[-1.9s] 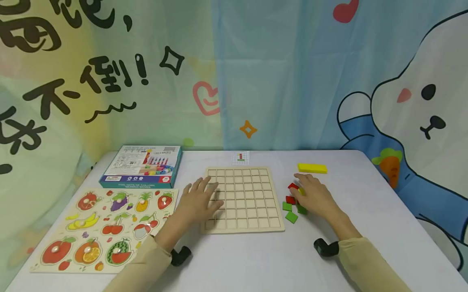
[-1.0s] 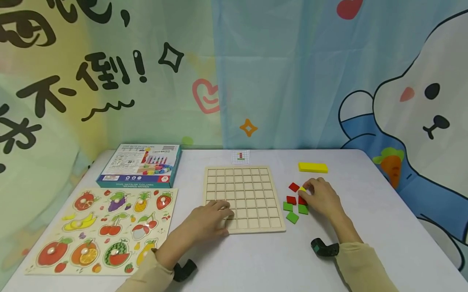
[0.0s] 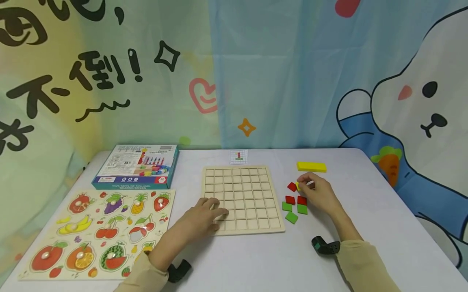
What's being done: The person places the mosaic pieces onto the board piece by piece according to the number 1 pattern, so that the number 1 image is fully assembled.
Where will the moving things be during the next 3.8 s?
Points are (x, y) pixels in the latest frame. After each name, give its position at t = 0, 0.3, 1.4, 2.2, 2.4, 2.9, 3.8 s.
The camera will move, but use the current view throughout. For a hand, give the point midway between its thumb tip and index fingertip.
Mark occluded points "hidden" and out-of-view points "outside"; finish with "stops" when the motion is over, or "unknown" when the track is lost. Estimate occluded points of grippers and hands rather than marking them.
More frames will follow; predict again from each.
yellow triangle tile: (298, 187) (292, 182) (249, 179) (229, 180) stops
right hand: (302, 182) (297, 180) (254, 174) (234, 174) (234, 174) (232, 177) (244, 172)

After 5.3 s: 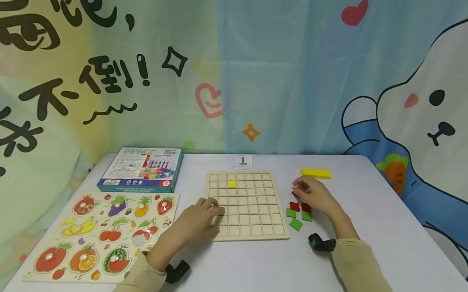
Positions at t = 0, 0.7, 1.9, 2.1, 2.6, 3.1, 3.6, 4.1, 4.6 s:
red square tile: (295, 194) (297, 192) (285, 184) (281, 183) (269, 181) (260, 180) (249, 180) (243, 182) (241, 183)
right hand: (298, 186) (300, 191) (289, 184) (284, 182) (271, 182) (262, 180) (252, 181) (246, 182) (244, 182)

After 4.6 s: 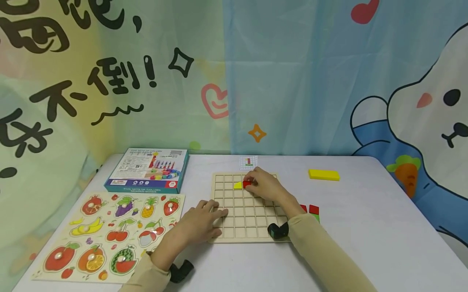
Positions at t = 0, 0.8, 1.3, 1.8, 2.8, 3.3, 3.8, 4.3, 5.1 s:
red square tile: (303, 208) (303, 208) (303, 208) (303, 208) (303, 208) (300, 207) (301, 207) (301, 206) (287, 199)
right hand: (250, 184) (251, 184) (260, 182) (275, 185) (297, 198) (302, 204) (304, 207) (304, 205) (289, 199)

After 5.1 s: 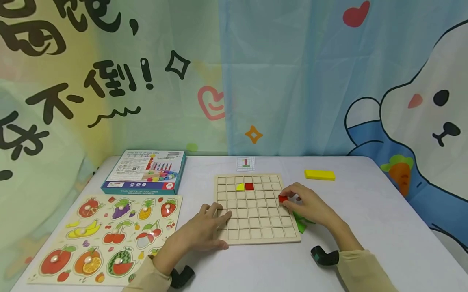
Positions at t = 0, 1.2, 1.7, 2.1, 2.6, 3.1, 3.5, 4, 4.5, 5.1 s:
red square tile: (283, 199) (258, 196) (253, 196) stops
right hand: (286, 198) (262, 195) (256, 194) (256, 194) (256, 193) (255, 194) (254, 193) (260, 191) (278, 194) (303, 196)

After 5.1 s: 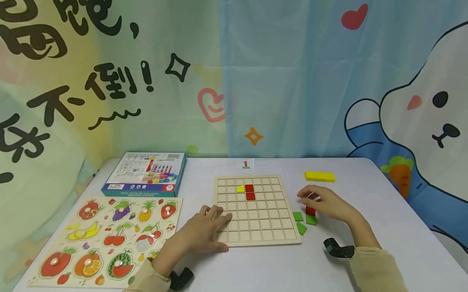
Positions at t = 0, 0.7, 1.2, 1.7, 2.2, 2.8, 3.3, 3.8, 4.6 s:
red square tile: (310, 211) (309, 210) (311, 209) (312, 210) (301, 209) (288, 205) (279, 204) (269, 204) (256, 203)
right hand: (303, 198) (310, 208) (312, 209) (312, 205) (303, 206) (291, 201) (283, 200) (274, 199) (261, 198)

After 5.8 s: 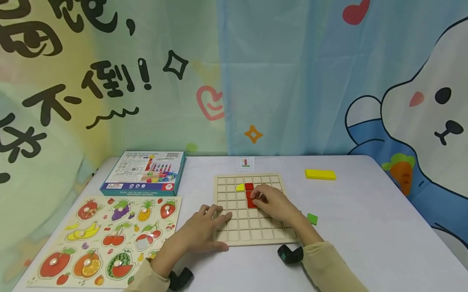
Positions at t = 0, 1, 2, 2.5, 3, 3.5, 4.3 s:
green square tile: (298, 216) (298, 216) (298, 216) (298, 216) (298, 215) (298, 210) (291, 206)
right hand: (257, 199) (261, 200) (288, 200) (299, 206) (303, 213) (302, 210) (292, 208)

